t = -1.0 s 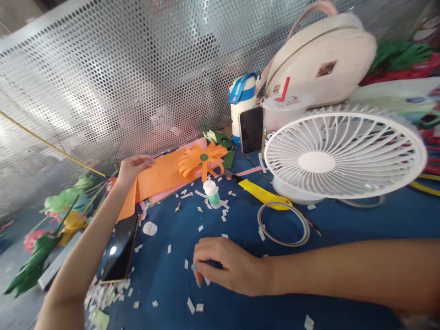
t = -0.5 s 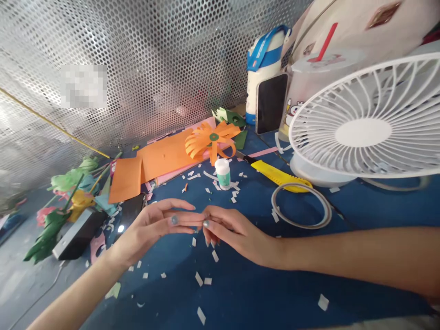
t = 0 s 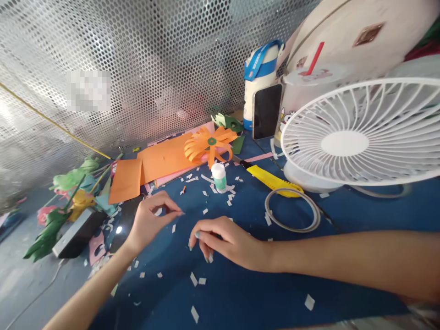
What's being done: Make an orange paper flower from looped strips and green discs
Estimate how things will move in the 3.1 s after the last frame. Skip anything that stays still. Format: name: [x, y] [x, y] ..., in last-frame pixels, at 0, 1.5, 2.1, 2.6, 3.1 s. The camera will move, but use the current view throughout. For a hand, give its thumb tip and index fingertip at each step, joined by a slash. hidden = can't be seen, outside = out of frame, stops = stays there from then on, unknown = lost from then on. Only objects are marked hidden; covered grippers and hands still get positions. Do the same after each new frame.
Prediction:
left hand: [183, 214]/[181, 216] [180, 239]/[195, 230] [148, 175]/[151, 160] [144, 148]/[143, 146] unknown
right hand: [197, 233]/[193, 249] [194, 239]/[190, 255] [193, 244]/[191, 260] [197, 246]/[192, 264] [196, 248]/[192, 265]

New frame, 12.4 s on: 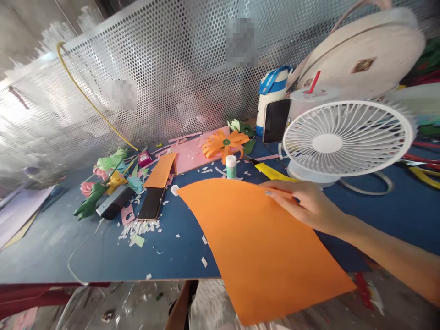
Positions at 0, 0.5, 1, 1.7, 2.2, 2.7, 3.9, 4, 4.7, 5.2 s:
large orange paper sheet: [265, 246] [239, 233] [207, 194] [190, 186] [191, 182] [199, 182] [200, 181] [197, 181] [198, 180] [197, 185]
right hand: [272, 192]/[254, 190] [242, 183]/[237, 188] [196, 153]/[200, 160] [182, 143]/[188, 148] [182, 145]/[188, 151] [184, 148]/[191, 152] [183, 142]/[189, 150] [182, 142]/[188, 149] [184, 139]/[189, 149] [182, 142]/[187, 150]

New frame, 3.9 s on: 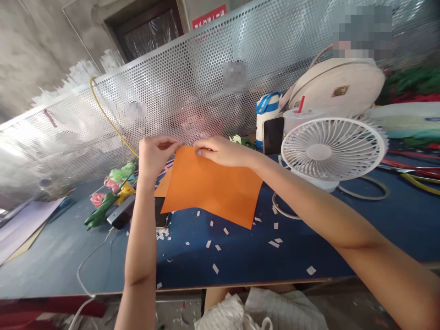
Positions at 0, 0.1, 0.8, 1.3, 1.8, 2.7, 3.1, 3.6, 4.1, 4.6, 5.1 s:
large orange paper sheet: [212, 186] [209, 185] [210, 185] [208, 190] [212, 195] [217, 195] [217, 194] [215, 195] [218, 200] [218, 197] [220, 196]
left hand: [179, 144]/[181, 145] [180, 143]/[181, 144] [179, 143]/[181, 143] [178, 143]/[180, 143] [179, 142]/[181, 143] [181, 147]/[183, 148] [183, 149]/[183, 150] [190, 152]/[187, 150] [197, 155]/[193, 149] [193, 150]/[194, 160] [192, 152]/[196, 159]
right hand: [196, 152]/[202, 158] [195, 152]/[201, 158] [197, 149]/[201, 158] [195, 152]/[200, 159] [196, 152]/[201, 159] [197, 153]/[200, 160] [197, 152]/[202, 159] [193, 148]/[192, 153] [197, 151]/[198, 153] [197, 142]/[198, 147] [198, 147]/[198, 148]

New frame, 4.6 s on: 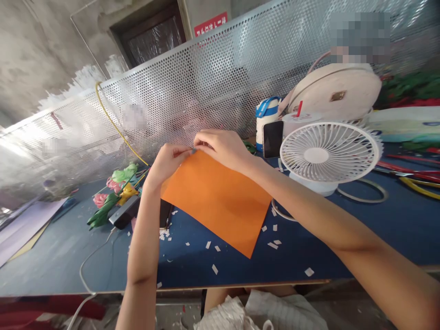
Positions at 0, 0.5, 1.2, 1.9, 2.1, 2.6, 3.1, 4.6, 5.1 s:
large orange paper sheet: [217, 198] [220, 197] [224, 197] [221, 199] [222, 199] [218, 199] [226, 194] [219, 189] [219, 189]
left hand: [193, 152]/[194, 162] [193, 155]/[196, 161] [189, 155]/[194, 154] [188, 158]/[190, 160] [188, 159]/[190, 160] [189, 158]/[190, 159] [188, 154]/[193, 159] [189, 151]/[194, 150] [192, 154]/[196, 153]
right hand: [198, 145]/[198, 150] [198, 149]/[198, 150] [198, 150]/[198, 153] [197, 159]/[194, 161] [197, 156]/[194, 161] [195, 155]/[196, 160] [195, 148]/[195, 153] [200, 146]/[196, 149] [199, 147]/[198, 149]

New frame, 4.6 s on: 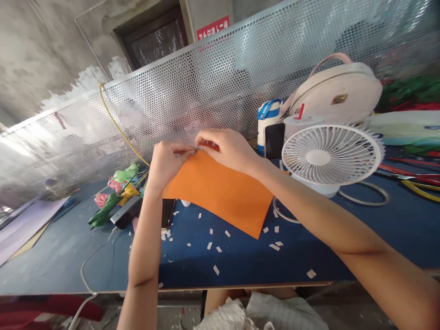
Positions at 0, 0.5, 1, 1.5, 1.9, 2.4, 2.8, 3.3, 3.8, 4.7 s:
large orange paper sheet: [221, 190] [221, 190] [218, 193] [226, 190] [232, 193] [222, 194] [231, 191] [229, 188] [221, 189] [218, 184]

